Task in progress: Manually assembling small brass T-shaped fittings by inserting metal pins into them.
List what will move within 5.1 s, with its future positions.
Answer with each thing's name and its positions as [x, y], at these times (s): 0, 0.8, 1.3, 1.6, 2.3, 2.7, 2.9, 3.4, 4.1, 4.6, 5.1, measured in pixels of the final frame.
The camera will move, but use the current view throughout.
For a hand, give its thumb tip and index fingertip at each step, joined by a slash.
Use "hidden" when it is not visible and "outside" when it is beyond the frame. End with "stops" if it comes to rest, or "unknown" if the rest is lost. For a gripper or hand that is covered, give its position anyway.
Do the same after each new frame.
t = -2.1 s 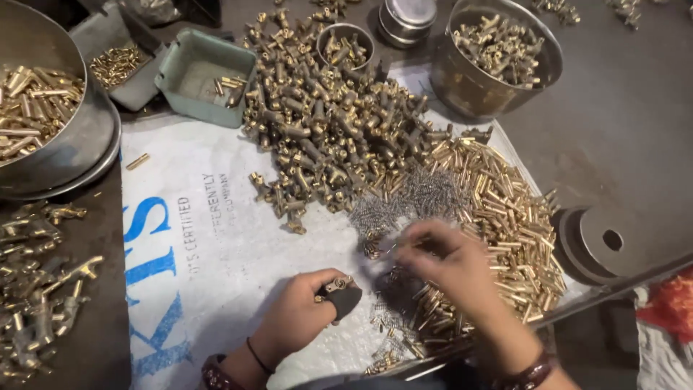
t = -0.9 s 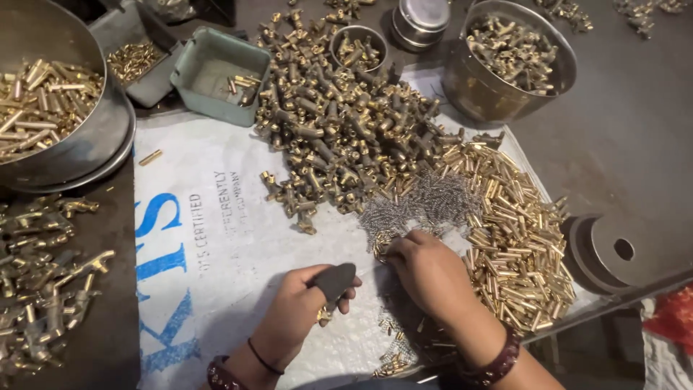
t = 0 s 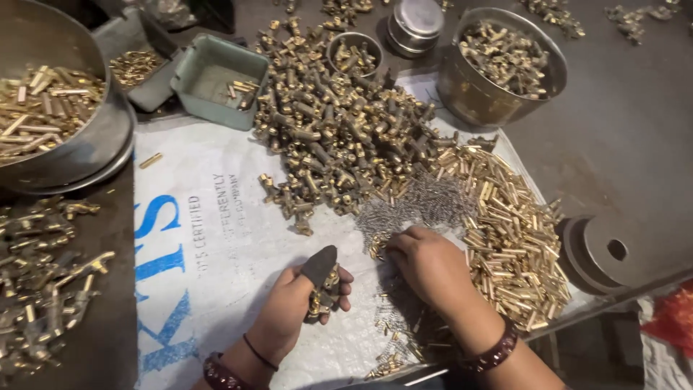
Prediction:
brass T-shaped fitting: hidden hidden hidden hidden [245, 208] [293, 233] [378, 300] [350, 293] [350, 282] [355, 294] [357, 288]
left hand: [326, 258]/[346, 281] [317, 273]/[335, 274] [262, 247]/[272, 238] outside [233, 217]/[239, 207] [292, 273]/[319, 237] [383, 323]/[403, 306] [350, 314]/[370, 286] [345, 308]/[372, 284] [366, 309]/[366, 301] [361, 306]/[366, 299]
right hand: [391, 253]/[390, 246] [341, 286]/[344, 277] [379, 281]/[378, 272] [394, 284]/[393, 274] [416, 254]/[414, 248] [405, 242]/[408, 230] [398, 243]/[409, 236] [369, 289]/[368, 275] [477, 239]/[476, 226] [462, 240]/[464, 225] [383, 273]/[373, 269]

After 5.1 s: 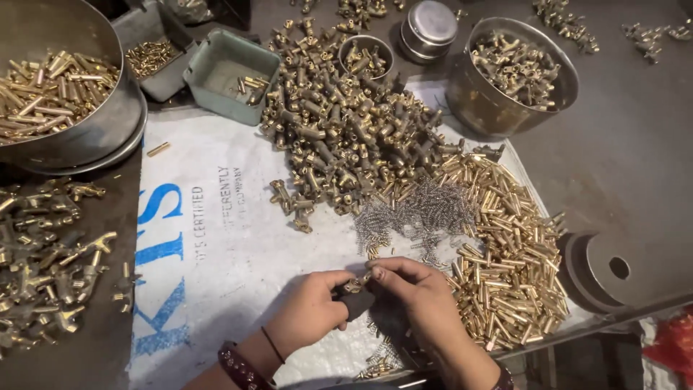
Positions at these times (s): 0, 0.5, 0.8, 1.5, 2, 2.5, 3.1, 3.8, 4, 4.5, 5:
brass T-shaped fitting: [355, 285] [356, 278] [355, 277] [350, 302] [330, 283] [332, 284] [339, 294] hidden hidden hidden hidden
brass T-shaped fitting: [280, 195] [280, 195] [280, 195] [280, 195] [280, 195] [280, 195] [280, 195] [280, 195] [274, 188] [311, 233] [356, 284]
left hand: [358, 304]/[363, 297] [344, 300]/[352, 274] [344, 299]/[347, 271] [345, 274]/[354, 283] [328, 246]/[345, 288] [327, 256]/[343, 278] [339, 269]/[351, 281] [290, 228]/[298, 248] [262, 187]/[264, 188] [304, 266]/[332, 236] [355, 304]/[372, 289]
right hand: [382, 272]/[373, 268] [376, 270]/[368, 266] [372, 275]/[369, 269] [357, 302]/[353, 288] [397, 261]/[398, 251] [350, 288]/[349, 276] [353, 298]/[358, 287] [369, 280]/[375, 273] [362, 286]/[366, 279] [427, 248]/[423, 235] [380, 277]/[379, 261]

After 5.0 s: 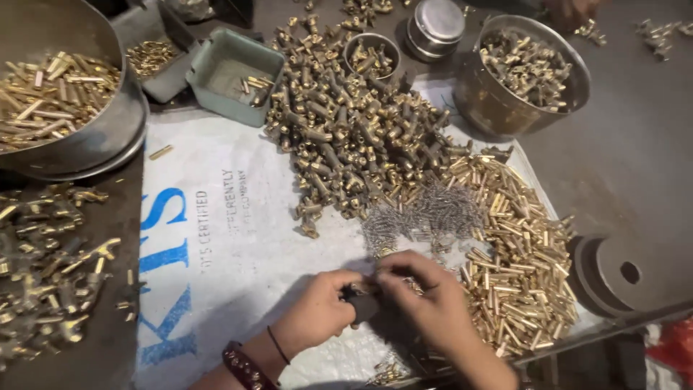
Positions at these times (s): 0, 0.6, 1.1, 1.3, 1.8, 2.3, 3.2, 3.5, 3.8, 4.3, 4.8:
brass T-shaped fitting: [360, 288] [355, 287] [359, 286] [358, 292] [343, 312] [338, 309] [339, 303] [337, 306] [337, 299] [321, 272] [332, 271]
left hand: [359, 310]/[377, 294] [360, 303]/[375, 297] [352, 307]/[374, 294] [352, 310]/[370, 301] [365, 288]/[370, 307] [354, 283]/[367, 296] [345, 268]/[356, 288] [350, 270]/[362, 285] [349, 268]/[357, 272] [347, 265]/[340, 249] [342, 273]/[336, 244]
right hand: [385, 284]/[383, 267] [480, 255]/[485, 243] [384, 285]/[373, 274] [381, 278]/[371, 276] [385, 287]/[379, 272] [391, 252]/[394, 242] [362, 264]/[364, 256] [357, 214]/[355, 192] [366, 219]/[351, 196] [357, 217]/[343, 195] [365, 243]/[363, 223]

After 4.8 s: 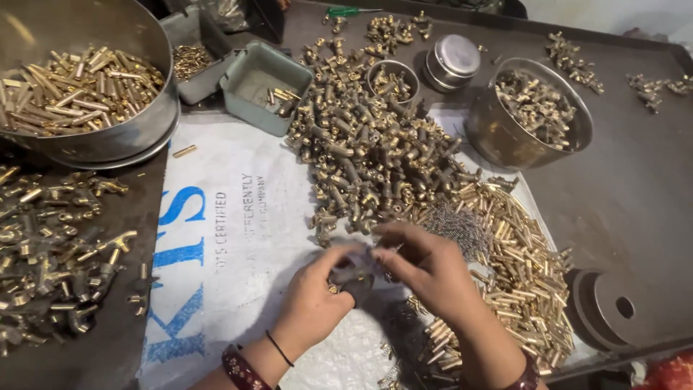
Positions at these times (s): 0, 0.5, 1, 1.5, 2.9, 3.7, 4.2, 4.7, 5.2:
brass T-shaped fitting: [344, 282] [342, 268] [348, 280] [352, 291] [367, 318] [365, 311] [348, 325] [346, 318] [338, 312]
left hand: [355, 284]/[350, 255] [349, 278]/[354, 260] [362, 292]/[366, 280] [368, 305]/[375, 294] [378, 324]/[382, 317] [365, 330]/[373, 322] [372, 294]/[376, 321] [364, 286]/[373, 307] [344, 272]/[355, 295]
right hand: [381, 257]/[379, 237] [374, 260]/[378, 254] [377, 274]/[380, 255] [386, 296]/[383, 279] [475, 276]/[475, 265] [384, 311]/[383, 297] [438, 273]/[436, 261] [405, 275]/[403, 263] [372, 304]/[369, 287]

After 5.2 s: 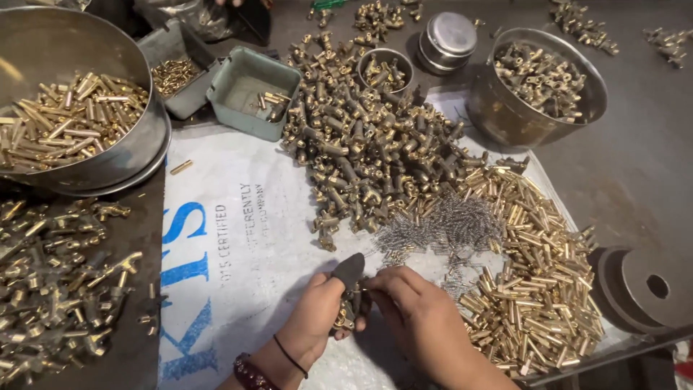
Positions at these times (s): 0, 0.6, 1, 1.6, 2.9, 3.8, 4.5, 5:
brass T-shaped fitting: hidden hidden hidden [319, 220] [375, 283] [386, 293] [365, 288] [377, 309]
left hand: [349, 271]/[363, 293] [364, 284]/[373, 301] [261, 276]/[270, 256] [316, 231]/[313, 208] [374, 310]/[380, 259] [380, 313]/[387, 275] [378, 300]/[364, 284] [383, 326]/[383, 315]
right hand: [377, 303]/[373, 285] [376, 316]/[380, 302] [408, 315]/[411, 306] [435, 318]/[439, 309] [389, 297]/[387, 284] [402, 295]/[403, 289] [482, 278]/[492, 260] [400, 298]/[395, 286]

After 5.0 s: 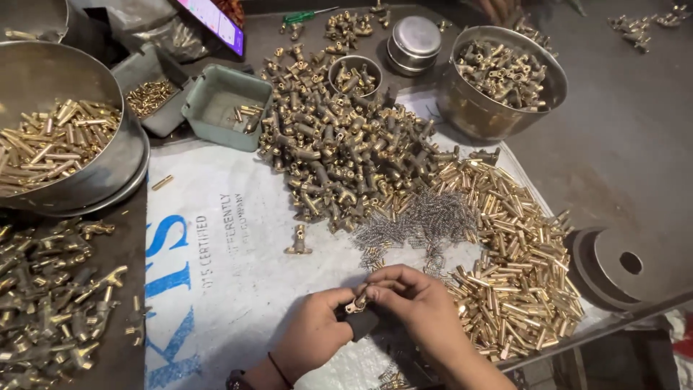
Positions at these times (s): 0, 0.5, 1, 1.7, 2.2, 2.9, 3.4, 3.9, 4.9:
brass T-shaped fitting: [355, 305] [352, 325] [338, 302] [333, 304] hidden hidden hidden hidden hidden
brass T-shaped fitting: [299, 242] [299, 242] [299, 242] [299, 242] [299, 242] [339, 285] [353, 299] [334, 304] [356, 307]
left hand: [361, 321]/[362, 311] [361, 317]/[369, 325] [334, 272]/[349, 304] [329, 273]/[340, 294] [277, 252]/[303, 219] [343, 304]/[363, 287] [362, 314]/[371, 301] [348, 291]/[362, 296] [360, 326]/[370, 320]
right hand: [375, 292]/[370, 281] [364, 314]/[360, 293] [393, 265]/[391, 255] [348, 303]/[352, 293] [442, 253]/[439, 246] [375, 281]/[378, 271] [370, 297]/[368, 286] [464, 264]/[470, 251] [371, 294]/[369, 281]

